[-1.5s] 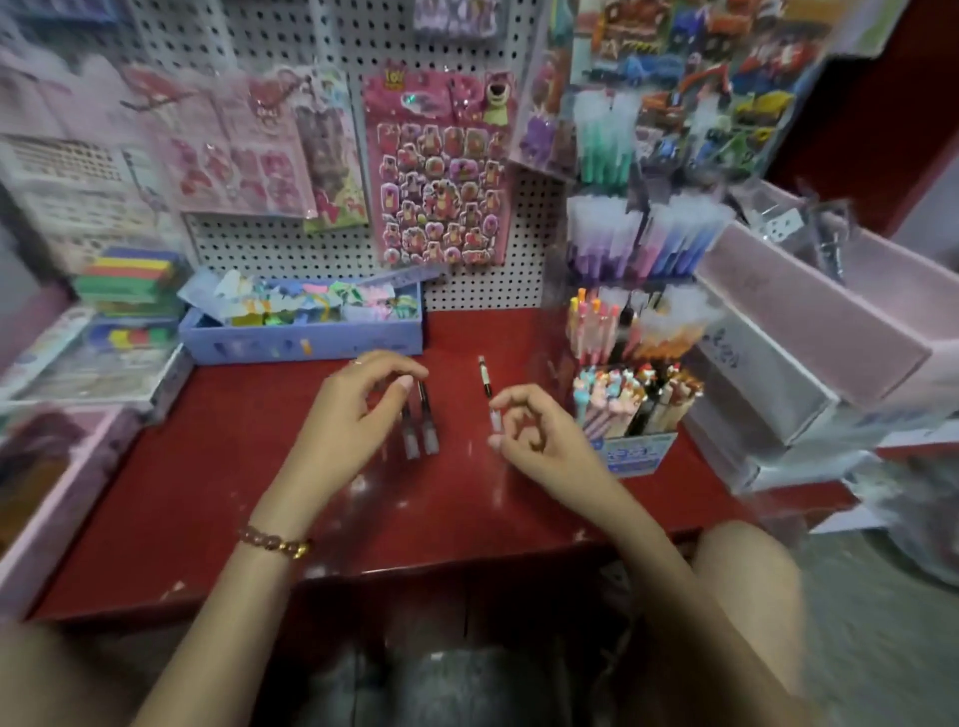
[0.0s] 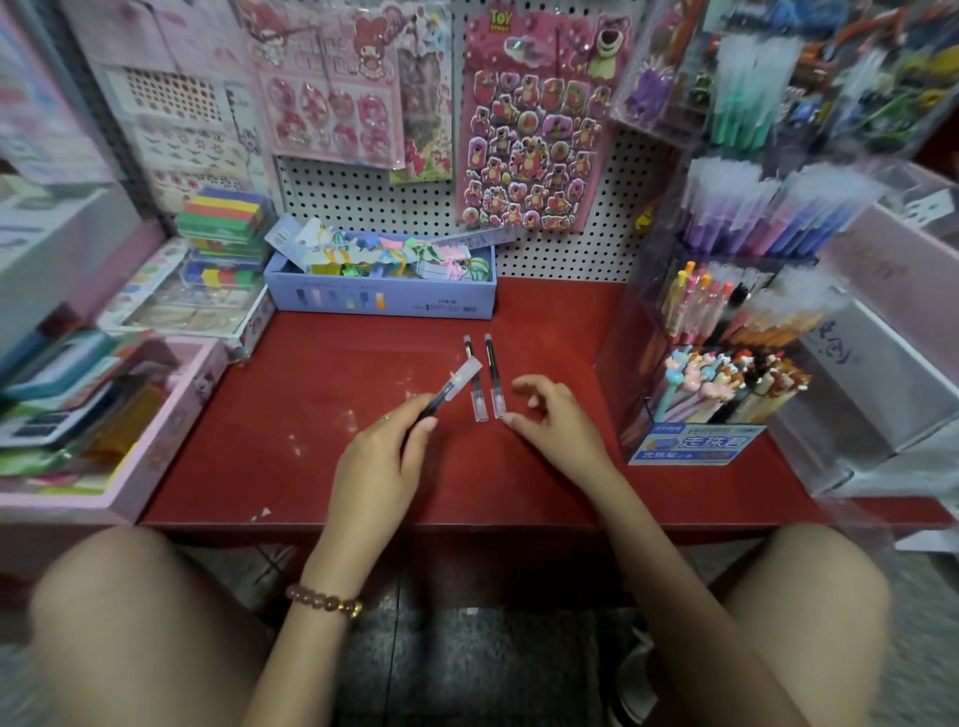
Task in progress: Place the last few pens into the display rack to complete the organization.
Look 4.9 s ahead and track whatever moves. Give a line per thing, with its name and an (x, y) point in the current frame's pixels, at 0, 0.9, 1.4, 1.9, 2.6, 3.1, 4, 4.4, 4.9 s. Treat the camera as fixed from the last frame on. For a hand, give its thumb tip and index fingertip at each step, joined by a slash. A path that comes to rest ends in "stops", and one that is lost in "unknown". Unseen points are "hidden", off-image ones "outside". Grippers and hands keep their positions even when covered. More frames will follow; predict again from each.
black pen with frosted cap: (447, 391) (582, 310) (891, 144) (894, 75) (807, 87) (837, 123) (843, 122) hidden hidden
black pen with frosted cap: (494, 375) (610, 343) (889, 164) (888, 93) (808, 95) (837, 130) (842, 130) hidden hidden
left hand: (428, 416)/(436, 394) (560, 341)/(595, 318) (797, 215)/(819, 196) (786, 143)/(780, 140) (794, 216)/(797, 178) (792, 197)/(776, 179) (804, 165)/(795, 164) (721, 130)/(704, 55) (729, 141)/(698, 65)
right hand: (508, 414)/(512, 386) (640, 294)/(629, 297) outside/(933, 96) (940, 5)/outside (764, 119)/(779, 55) (841, 104)/(856, 53) (864, 75)/(891, 41) (795, 106)/(772, 71) (789, 117)/(799, 42)

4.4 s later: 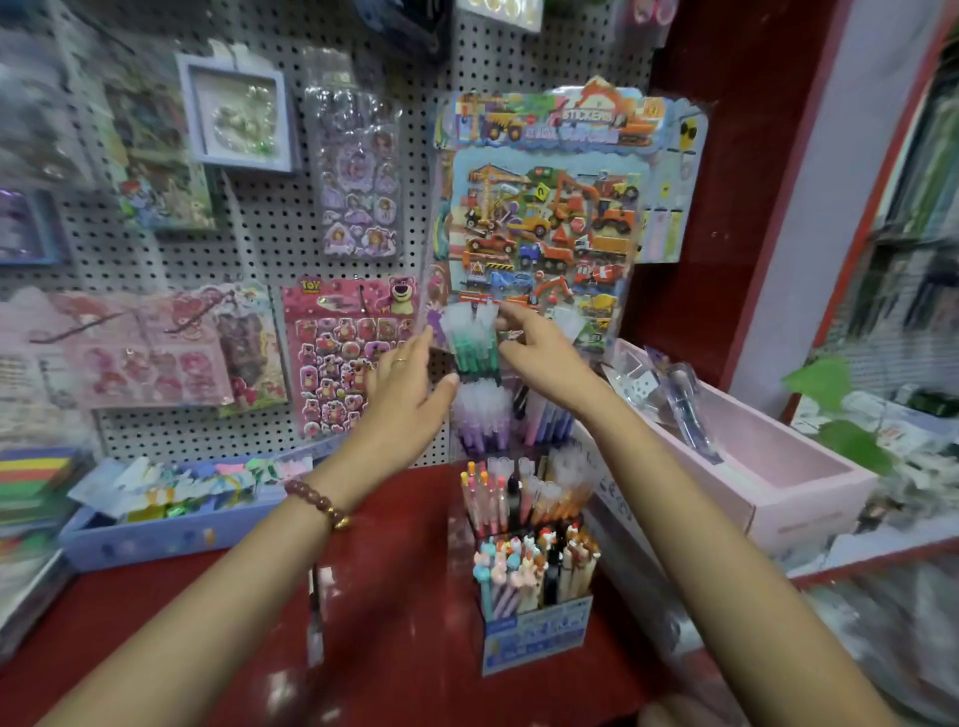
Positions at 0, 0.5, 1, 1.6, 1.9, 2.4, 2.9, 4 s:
black pen with frosted cap: (315, 612) (315, 612) (315, 612) (336, 638) (312, 663) (561, 330) (547, 351) (547, 334)
left hand: (452, 368)/(432, 319) (463, 374)/(433, 322) (340, 586)/(356, 572) (289, 699)/(303, 687) (279, 654)/(283, 641) (423, 407)/(445, 388) (476, 398)/(472, 350) (494, 353)/(485, 325)
right hand: (504, 344)/(486, 321) (505, 350)/(500, 301) (395, 594)/(378, 596) (377, 706)/(350, 704) (345, 639)/(333, 608) (544, 325)/(555, 337) (547, 319)/(577, 303) (523, 328)/(555, 335)

